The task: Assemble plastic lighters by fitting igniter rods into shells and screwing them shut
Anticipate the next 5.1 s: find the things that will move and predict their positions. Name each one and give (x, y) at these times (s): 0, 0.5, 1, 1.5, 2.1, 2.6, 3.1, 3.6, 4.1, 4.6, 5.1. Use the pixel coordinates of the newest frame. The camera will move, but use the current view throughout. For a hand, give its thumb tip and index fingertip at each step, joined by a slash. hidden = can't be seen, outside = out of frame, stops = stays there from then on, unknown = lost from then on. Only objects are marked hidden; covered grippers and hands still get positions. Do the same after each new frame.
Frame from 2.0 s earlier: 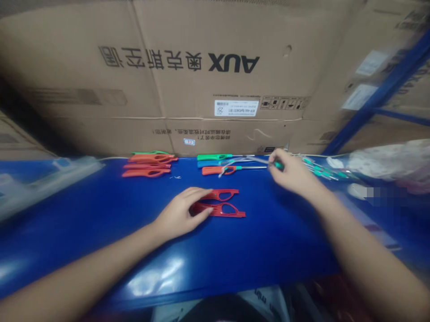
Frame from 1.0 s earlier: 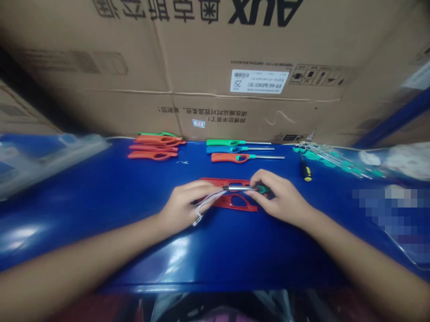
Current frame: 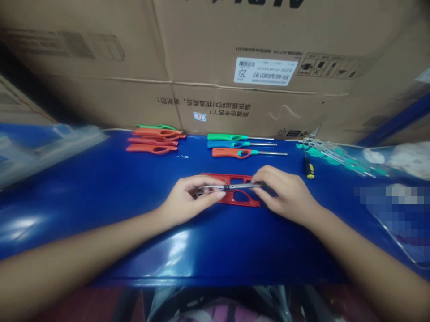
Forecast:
metal igniter rod with wires and green collar: (247, 186) (244, 191) (244, 193) (240, 195) (250, 198) (260, 199) (263, 198) (260, 198) stops
left hand: (222, 195)/(224, 187) (223, 197)/(228, 193) (224, 199)/(229, 194) (227, 202)/(229, 200) (226, 206)/(236, 199) (227, 200)/(233, 195) (225, 200)/(234, 196) stops
right hand: (255, 186)/(252, 185) (250, 193)/(244, 190) (249, 195)/(244, 196) (243, 198)/(241, 196) (238, 201)/(260, 206) (250, 201)/(275, 210) (255, 199)/(276, 209) (259, 193)/(271, 199) (256, 192)/(269, 197) (256, 193)/(272, 195) (256, 198)/(259, 199)

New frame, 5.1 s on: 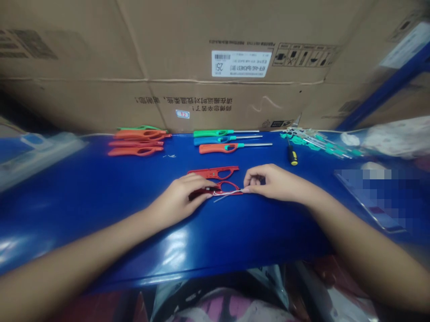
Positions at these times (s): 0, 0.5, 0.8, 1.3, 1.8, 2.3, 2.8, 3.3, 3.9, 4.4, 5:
metal igniter rod with wires and green collar: (246, 190) (247, 187) (246, 185) (245, 187) (246, 188) (246, 188) (246, 188) (251, 186) (249, 187) (250, 187) (260, 189)
right hand: (243, 190)/(246, 190) (242, 188)/(243, 190) (241, 187)/(236, 187) (242, 185)/(242, 191) (240, 187)/(242, 187) (238, 188)/(247, 186) (236, 187)/(245, 188) (232, 195)/(229, 193) (230, 196)/(229, 196) (235, 187)/(236, 188) (297, 150)/(295, 142)

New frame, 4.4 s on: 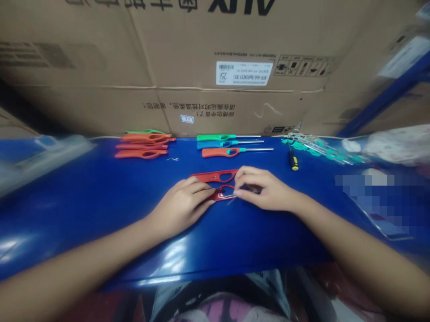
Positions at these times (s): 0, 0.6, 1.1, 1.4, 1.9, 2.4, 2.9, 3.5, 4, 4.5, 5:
metal igniter rod with wires and green collar: (251, 191) (261, 192) stops
green plastic trigger: hidden hidden (299, 148) (270, 148) (233, 191) (227, 192) stops
left hand: (213, 201)/(218, 194) (211, 201)/(221, 193) (211, 202)/(221, 194) (213, 202)/(222, 194) (214, 201)/(223, 192) (215, 201)/(223, 191) (215, 201)/(222, 193) (215, 203)/(229, 195) (215, 203)/(228, 197) (215, 203)/(227, 201) (214, 203)/(227, 200)
right hand: (237, 191)/(238, 191) (298, 155)/(296, 147) (296, 152)/(294, 149) (269, 152)/(269, 149) (240, 189)/(233, 190) (236, 192)/(236, 196) (233, 195)/(235, 200) (237, 198)/(236, 201) (236, 205)/(227, 203) (240, 201)/(243, 202) (238, 204)/(237, 203)

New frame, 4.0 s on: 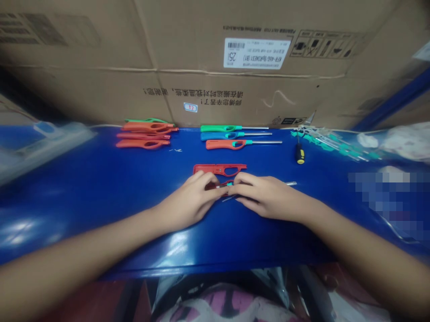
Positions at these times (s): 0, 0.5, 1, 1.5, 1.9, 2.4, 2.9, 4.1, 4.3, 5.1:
right hand: (240, 200)/(231, 198) (245, 196)/(248, 197) (243, 199)/(242, 198) (243, 198)/(251, 199) (242, 191)/(251, 196) (242, 192)/(252, 196) (242, 192)/(250, 197) (248, 190)/(253, 194) (247, 188)/(251, 193) (237, 188)/(247, 188)

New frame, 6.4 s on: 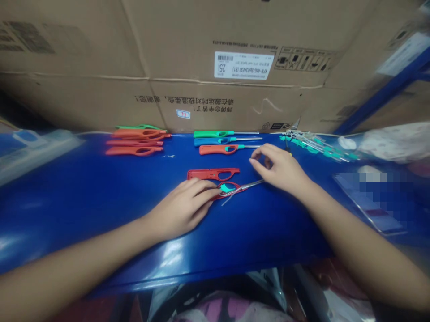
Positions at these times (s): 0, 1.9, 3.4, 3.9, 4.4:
left hand: (209, 203)/(223, 194) (209, 202)/(224, 195) (209, 201)/(224, 194) (208, 202)/(223, 195) (210, 191)/(216, 182)
right hand: (252, 162)/(254, 162) (292, 141)/(294, 139) unknown

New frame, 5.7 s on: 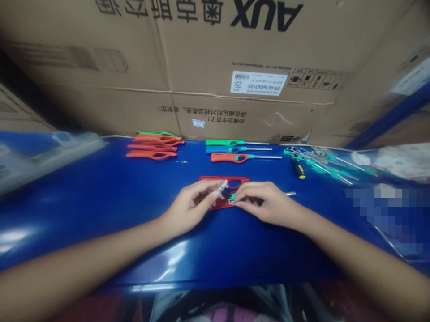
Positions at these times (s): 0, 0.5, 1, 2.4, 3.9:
small silver lighter component: (223, 187) (226, 198) stops
left hand: (220, 194)/(226, 185) (220, 201)/(232, 194) (221, 200)/(231, 195) stops

